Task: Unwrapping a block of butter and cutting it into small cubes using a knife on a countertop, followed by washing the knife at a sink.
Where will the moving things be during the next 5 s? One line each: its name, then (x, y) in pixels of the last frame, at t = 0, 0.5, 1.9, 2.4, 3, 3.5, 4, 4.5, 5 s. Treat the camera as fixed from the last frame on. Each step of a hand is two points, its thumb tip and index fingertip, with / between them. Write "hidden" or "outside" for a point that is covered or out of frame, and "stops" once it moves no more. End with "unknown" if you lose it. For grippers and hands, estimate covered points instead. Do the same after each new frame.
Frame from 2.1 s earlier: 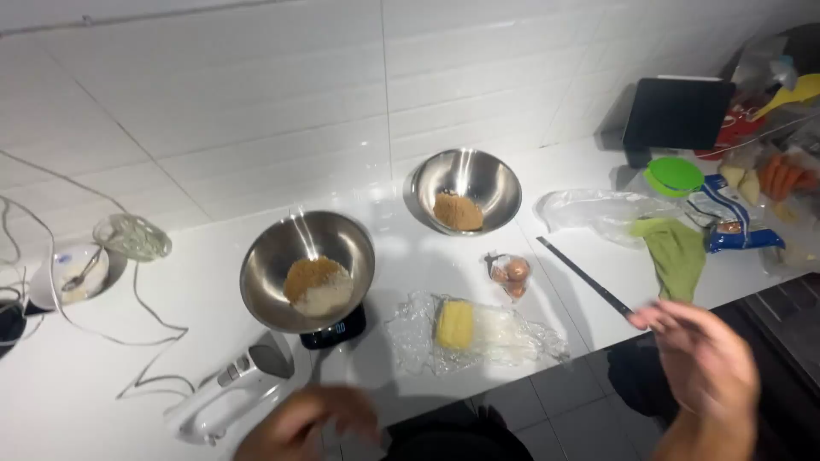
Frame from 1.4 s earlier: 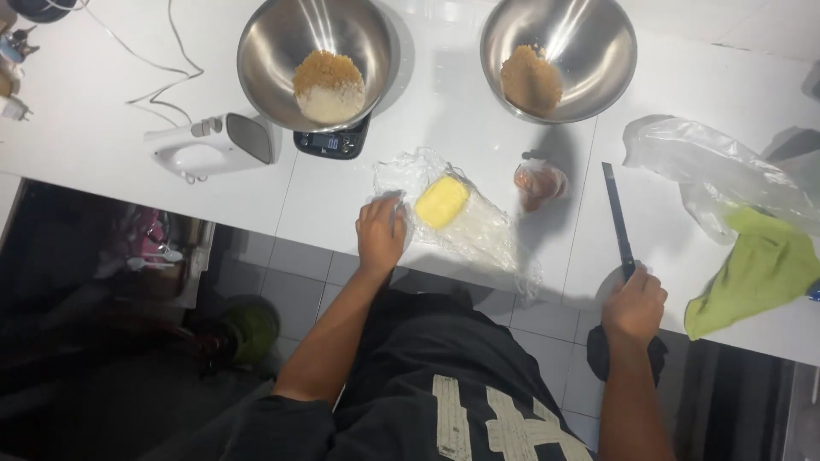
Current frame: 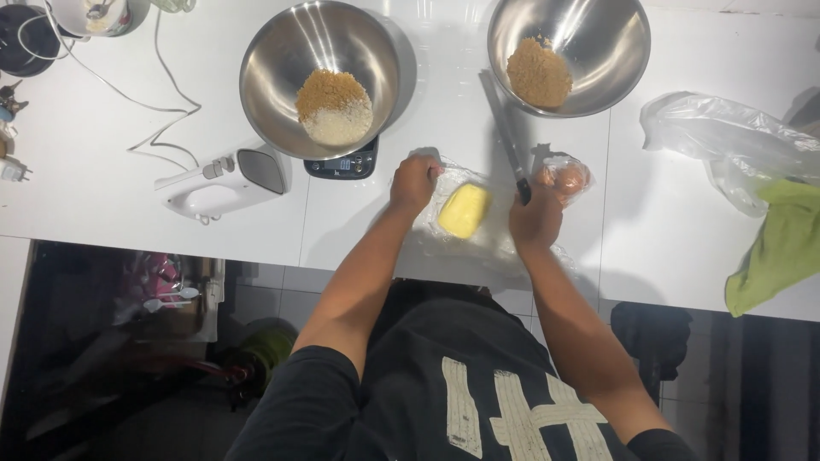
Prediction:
long black-handled knife: (509, 147) (505, 158) (525, 219) (493, 227) (480, 229) (478, 227) (478, 224) stops
left hand: (439, 166)/(441, 170) (427, 152)/(426, 142) (428, 244)/(422, 237) (392, 237)/(393, 236) (455, 203)/(452, 181) (422, 195)/(424, 195) stops
right hand: (520, 194)/(522, 198) (525, 206)/(527, 203) (537, 273)/(529, 269) (526, 262)/(528, 263) (508, 254)/(516, 256) (505, 252)/(516, 257) stops

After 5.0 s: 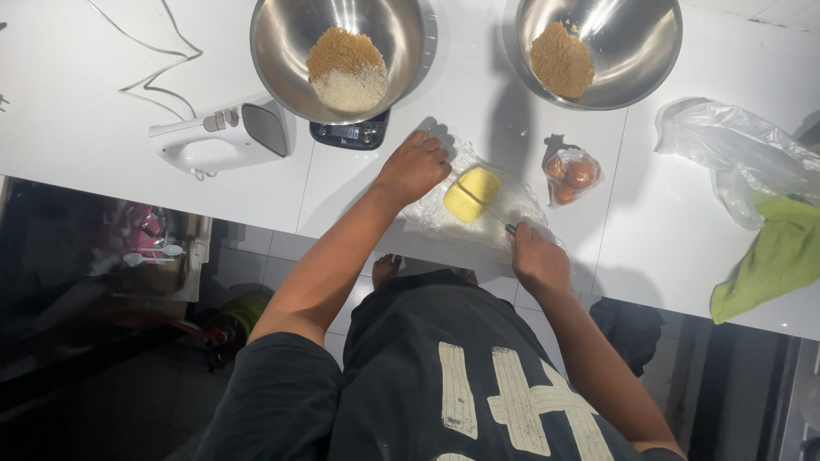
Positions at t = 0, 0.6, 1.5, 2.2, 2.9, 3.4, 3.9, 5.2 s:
long black-handled knife: (486, 206) (483, 206) (482, 206) (480, 205) (482, 206) (481, 203) (483, 201) (522, 233)
left hand: (432, 169)/(435, 173) (436, 169)/(436, 175) (430, 163)/(436, 172) (430, 161)/(439, 166) (427, 166)/(437, 171) (427, 161)/(433, 171) (432, 157)/(437, 166) (426, 209)/(438, 170)
right hand: (512, 236)/(522, 242) (512, 236)/(522, 241) (512, 232)/(518, 238) (510, 231)/(515, 232) (520, 241)/(517, 234) (520, 238)/(516, 224) (523, 231)/(515, 213) (521, 285)/(521, 284)

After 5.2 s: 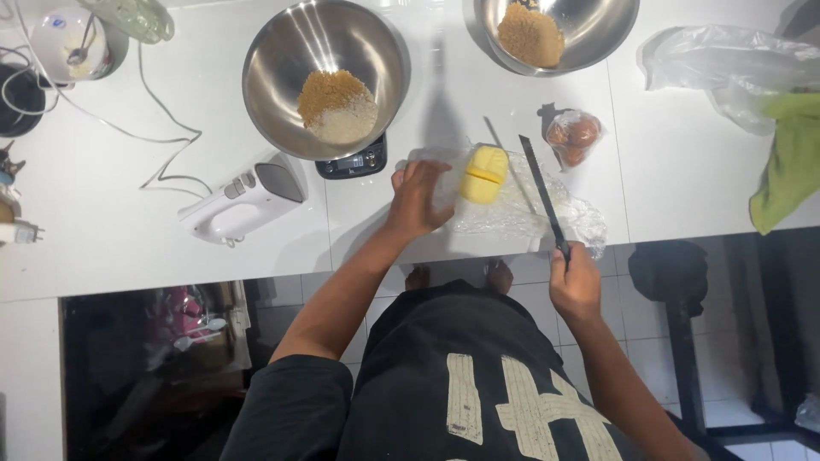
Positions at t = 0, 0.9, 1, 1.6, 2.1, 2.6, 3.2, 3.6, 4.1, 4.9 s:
long black-handled knife: (546, 202) (547, 218) (544, 220) (568, 227) (564, 228) (570, 227) (496, 216) (474, 212) (473, 207) (469, 207)
small yellow butter chunk: (479, 190) (483, 191) (484, 192) (484, 190) (458, 181) (458, 190) (445, 196) stops
left hand: (448, 208)/(449, 168) (469, 204)/(474, 186) (469, 202)/(475, 185) (473, 194)/(480, 183) (467, 195)/(458, 177) (472, 206)/(454, 196) (450, 163)/(459, 153) (434, 165)/(435, 170) (437, 164)/(434, 170) (444, 165)/(439, 173)
right hand: (561, 252)/(560, 252) (570, 267)/(567, 270) (570, 266)/(569, 270) (600, 263)/(603, 267) (608, 259)/(609, 262) (606, 261)/(605, 263) (521, 257)/(528, 267) (495, 250)/(506, 261) (495, 242)/(505, 255) (490, 245)/(499, 251)

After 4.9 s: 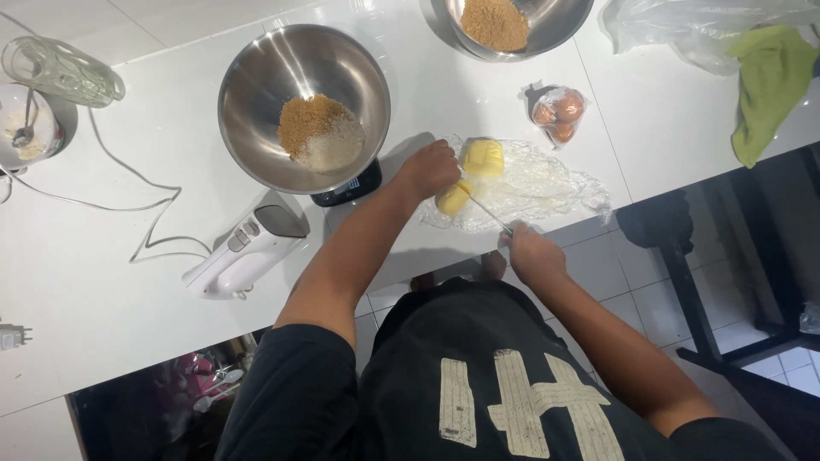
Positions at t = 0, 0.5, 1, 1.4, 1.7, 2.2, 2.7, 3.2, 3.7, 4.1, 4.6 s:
long black-handled knife: (480, 206) (480, 206) (487, 205) (479, 212) (480, 211) (480, 209) (478, 211) (478, 216) (478, 216) (481, 210) (473, 221)
left hand: (445, 170)/(442, 178) (443, 167)/(440, 177) (434, 162)/(436, 169) (427, 173)/(425, 179) (432, 175)/(429, 183) (430, 175)/(427, 182) (432, 174)/(430, 182) (433, 172)/(431, 180) (431, 174)/(429, 182) (431, 167)/(429, 174) (423, 173)/(419, 182)
right hand: (511, 239)/(521, 243) (512, 243)/(524, 245) (517, 239)/(526, 247) (510, 243)/(523, 255) (507, 239)/(520, 254) (510, 237)/(524, 251) (503, 240)/(510, 249) (509, 245)/(513, 247) (507, 248)/(514, 259) (510, 248)/(523, 257) (499, 258)/(510, 264)

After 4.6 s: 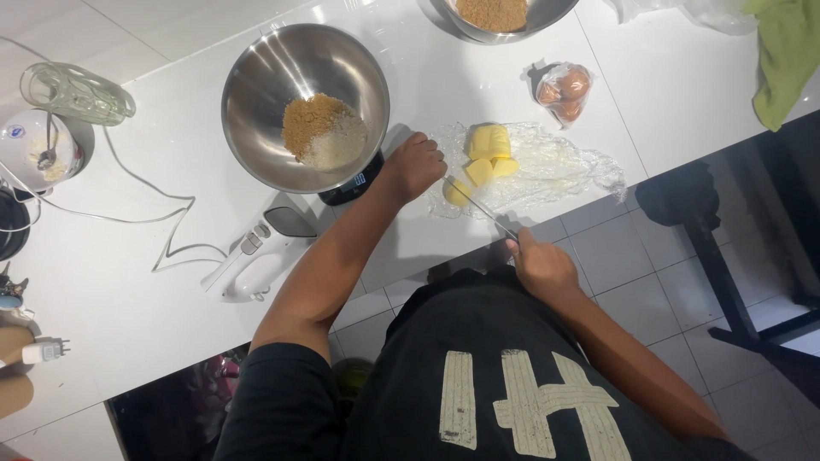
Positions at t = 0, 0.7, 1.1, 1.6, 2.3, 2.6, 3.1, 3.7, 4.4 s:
left hand: (427, 164)/(423, 173) (430, 169)/(423, 179) (431, 168)/(426, 176) (446, 203)/(463, 172) (451, 203)/(461, 183) (454, 202)/(457, 184) (460, 204)/(463, 181) (466, 196)/(456, 172) (456, 206)/(452, 192)
right hand: (510, 244)/(521, 250) (502, 243)/(515, 249) (499, 242)/(512, 247) (498, 242)/(516, 248) (504, 241)/(521, 245) (503, 235)/(517, 237) (509, 230)/(522, 232) (509, 232)/(526, 229) (500, 235)/(508, 251)

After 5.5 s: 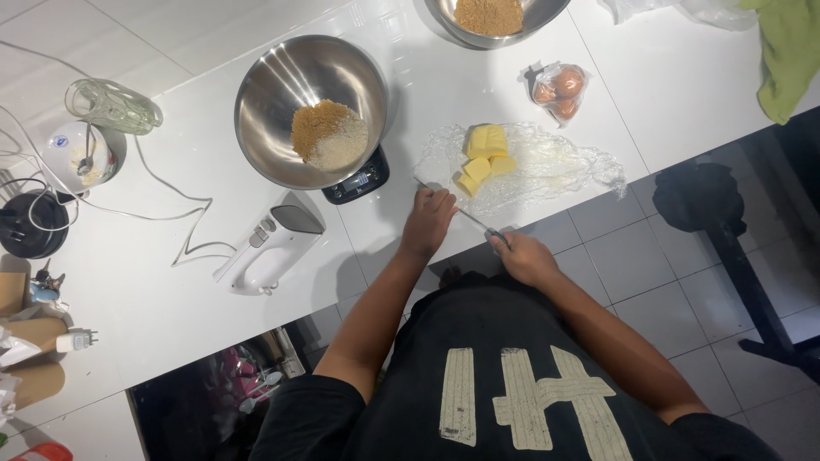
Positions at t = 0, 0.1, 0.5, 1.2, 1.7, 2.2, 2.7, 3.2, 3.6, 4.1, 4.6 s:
long black-handled knife: (466, 214) (466, 214) (470, 204) (526, 169) (519, 174) (529, 173) (539, 193) (595, 179) (613, 176) (568, 173) (576, 163)
small yellow butter chunk: hidden hidden (449, 208) (465, 183) hidden hidden hidden (532, 182) (553, 166) (541, 161) (543, 164)
left hand: (455, 207)/(453, 201) (455, 207)/(453, 202) (450, 209)/(448, 202) (466, 194)/(465, 168) (471, 204)/(478, 183) (455, 204)/(473, 185) (451, 211)/(463, 192) (540, 197)/(537, 178) (544, 190)/(552, 143) (538, 176)/(530, 161) (539, 176)/(540, 151)
right hand: (492, 233)/(499, 254) (491, 233)/(499, 255) (499, 232)/(507, 253) (552, 212)/(548, 234) (544, 211)/(543, 233) (553, 213)/(556, 236) (568, 231)/(574, 253) (613, 227)/(609, 252) (633, 223)/(624, 247) (595, 210)/(597, 229) (593, 215)/(596, 226)

